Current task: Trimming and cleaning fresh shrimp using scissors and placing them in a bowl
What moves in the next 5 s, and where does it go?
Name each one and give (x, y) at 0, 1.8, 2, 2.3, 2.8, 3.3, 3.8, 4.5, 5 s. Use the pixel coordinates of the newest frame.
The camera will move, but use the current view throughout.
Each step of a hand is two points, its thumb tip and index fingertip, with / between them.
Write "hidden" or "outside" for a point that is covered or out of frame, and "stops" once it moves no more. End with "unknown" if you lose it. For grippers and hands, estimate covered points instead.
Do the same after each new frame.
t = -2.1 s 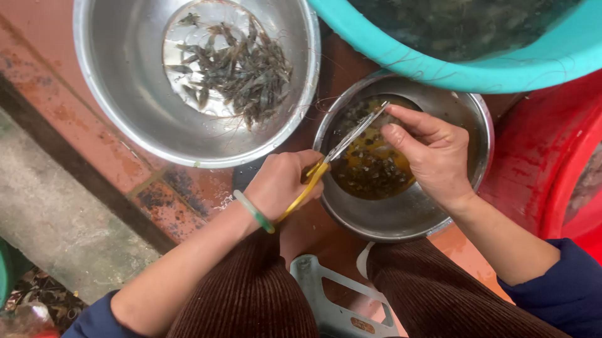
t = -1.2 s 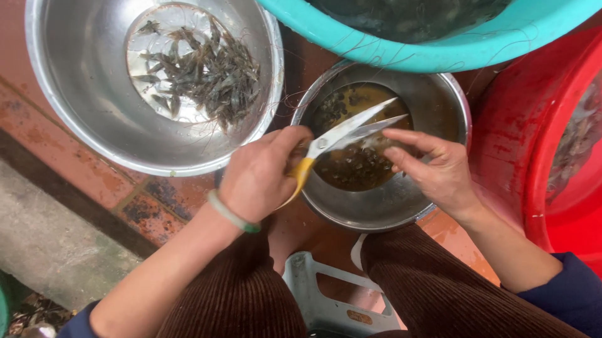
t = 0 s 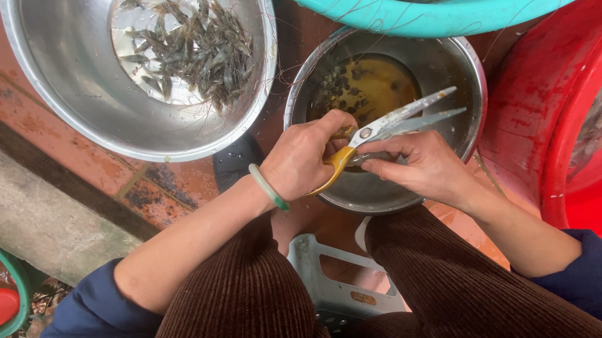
yellow-handled scissors: (364, 135) (297, 157) (287, 134) (288, 106) (278, 115) (307, 103) (287, 100) (270, 102) (248, 123)
raw grey shrimp: hidden hidden hidden hidden outside outside outside (333, 54) (300, 66)
left hand: (338, 159)/(356, 126) (267, 151)/(281, 142) (269, 147)/(271, 123) (270, 112)/(278, 102) (256, 137)/(270, 109) (307, 133)/(321, 108) (303, 129)/(314, 127) (247, 134)/(250, 82) (228, 155)/(222, 130)

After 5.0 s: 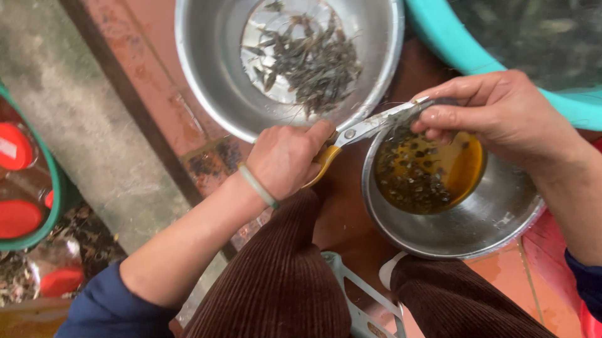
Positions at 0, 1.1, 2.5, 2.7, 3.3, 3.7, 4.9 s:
yellow-handled scissors: (346, 136) (398, 153) (379, 162) (381, 164) (408, 127) (382, 123) (354, 134)
raw grey shrimp: (425, 106) (471, 129) hidden hidden hidden hidden hidden
raw grey shrimp: hidden hidden hidden (549, 39) (505, 84) (488, 82) (439, 103)
left hand: (316, 157)/(321, 135) (373, 171)/(380, 150) (341, 174)/(369, 143) (351, 175)/(371, 147) (403, 151)/(410, 142) (360, 146)/(381, 117) (326, 155)/(341, 122)
right hand: (426, 118)/(410, 104) (468, 142)/(480, 127) (567, 53)/(567, 36) (545, 56)/(549, 37) (490, 110)/(492, 90) (498, 84)/(489, 79) (438, 111)/(431, 103)

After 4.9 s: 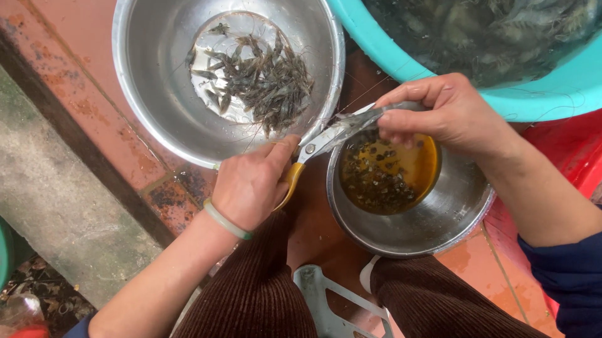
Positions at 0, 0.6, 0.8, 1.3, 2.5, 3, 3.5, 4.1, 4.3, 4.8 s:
yellow-handled scissors: (309, 150) (300, 153) (297, 156) (279, 143) (350, 184) (345, 188) (347, 184) (345, 180) (339, 174) (361, 141)
raw grey shrimp: (381, 113) (366, 120) (362, 120) (334, 111) outside hidden hidden hidden hidden hidden
raw grey shrimp: hidden hidden hidden hidden hidden hidden (514, 139) outside outside (454, 114)
left hand: (284, 174)/(294, 140) (271, 178)/(281, 140) (273, 181)/(278, 146) (271, 167)/(276, 145) (317, 203)/(342, 167) (313, 209)/(336, 173) (324, 195)/(337, 168) (319, 192)/(334, 163) (318, 182)/(330, 158) (349, 161)/(357, 133)
right hand: (381, 121)/(375, 113) (360, 134)/(350, 123) (356, 139)/(345, 126) (343, 110)/(330, 105) outside (494, 121)/(501, 112) (513, 153)/(534, 152) outside outside/(502, 7) (463, 128)/(450, 104)

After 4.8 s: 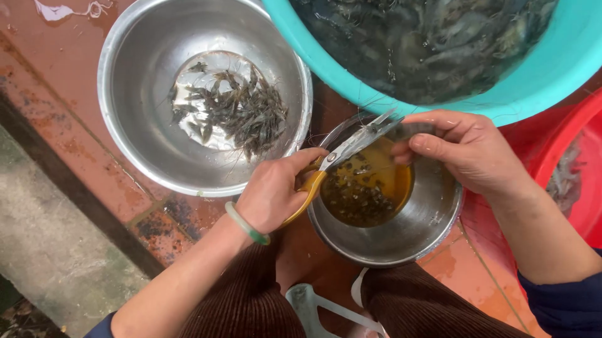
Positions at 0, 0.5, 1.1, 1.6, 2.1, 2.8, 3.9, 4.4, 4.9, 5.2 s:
yellow-handled scissors: (329, 160) (309, 160) (267, 168) (283, 161) (331, 179) (336, 191) (323, 154) (301, 169) (270, 170) (308, 163)
raw grey shrimp: (406, 131) (362, 135) (317, 131) (321, 131) (378, 144) hidden hidden hidden hidden hidden
raw grey shrimp: hidden hidden hidden hidden hidden hidden (386, 119) (355, 143) (316, 133) (353, 138)
left hand: (320, 179)/(326, 153) (283, 184)/(294, 140) (245, 189)/(242, 176) (266, 197)/(265, 156) (327, 192)/(327, 185) (300, 200)/(325, 171) (311, 172)/(321, 147) (278, 190)/(283, 162) (270, 192)/(267, 167) (290, 198)/(287, 156)
right hand: (416, 142)/(402, 122) (371, 146)/(363, 130) (320, 146)/(304, 132) (327, 134)/(318, 121) (387, 162)/(388, 141) (566, 126)/(567, 110) (389, 129)/(383, 118) (361, 155)/(350, 139) (314, 141)/(311, 127) (353, 141)/(352, 125)

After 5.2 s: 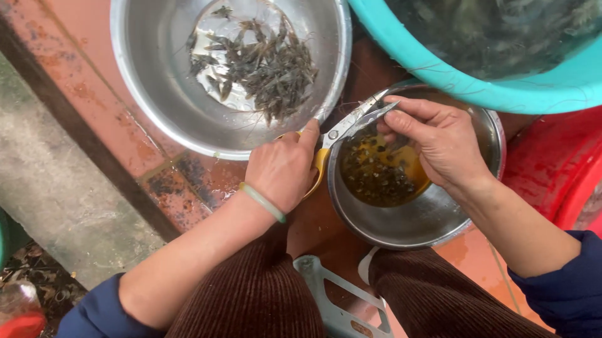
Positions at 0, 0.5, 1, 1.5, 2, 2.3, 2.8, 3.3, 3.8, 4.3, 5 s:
yellow-handled scissors: (332, 135) (364, 160) (351, 172) (340, 169) (348, 125) (359, 142) (334, 133) (318, 140) (280, 137) (345, 142) (384, 164)
raw grey shrimp: (388, 112) (423, 129) hidden hidden hidden hidden hidden hidden hidden hidden hidden
raw grey shrimp: hidden hidden hidden (485, 41) (495, 52) (442, 107) (401, 113) (380, 120) (350, 97) (406, 118) (451, 147)
left hand: (309, 171)/(310, 125) (353, 187)/(364, 168) (315, 184)/(338, 152) (309, 183)/(328, 151) (322, 153)/(350, 119) (339, 158)/(356, 140) (302, 158)/(324, 118) (293, 153)/(298, 127) (276, 164)/(283, 156) (315, 163)/(323, 131) (361, 181)/(378, 153)
right hand: (388, 115)/(389, 97) (420, 148)/(430, 126) outside (501, 52)/(490, 32) (494, 70)/outside (430, 139)/(419, 37) (407, 120)/(397, 106) (390, 129)/(376, 116) (358, 98)/(344, 91) (409, 126)/(406, 109) (438, 156)/(448, 135)

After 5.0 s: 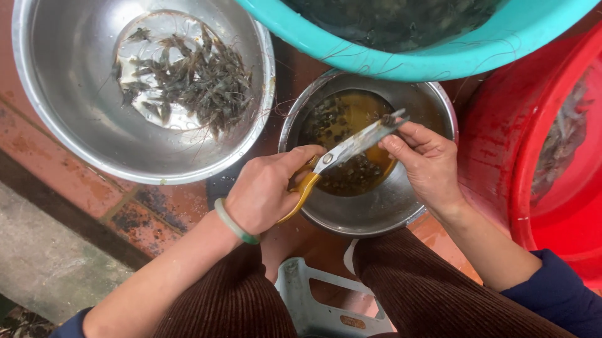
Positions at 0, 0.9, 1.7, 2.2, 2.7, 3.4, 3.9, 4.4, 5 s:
yellow-handled scissors: (325, 160) (362, 165) (341, 148) (323, 160) (300, 130) (338, 169) (306, 155) (300, 150) (272, 128)
raw grey shrimp: (395, 127) hidden (369, 169) hidden hidden hidden hidden hidden hidden
raw grey shrimp: hidden hidden hidden hidden hidden hidden (422, 42) (422, 50) outside
left hand: (307, 182)/(318, 149) (335, 175)/(348, 150) (312, 166)/(323, 139) (280, 174)/(301, 149) (309, 154)/(307, 147) (300, 178)/(320, 152) (288, 168)/(295, 146) (281, 168)/(291, 144) (256, 155)/(266, 114)
right hand: (383, 139)/(390, 115) (339, 174)/(341, 162) (370, 172)/(359, 160) (548, 156)/(562, 134) outside (424, 38)/(429, 30) (418, 38)/(421, 38) (410, 75)/(392, 57) (404, 13)/outside

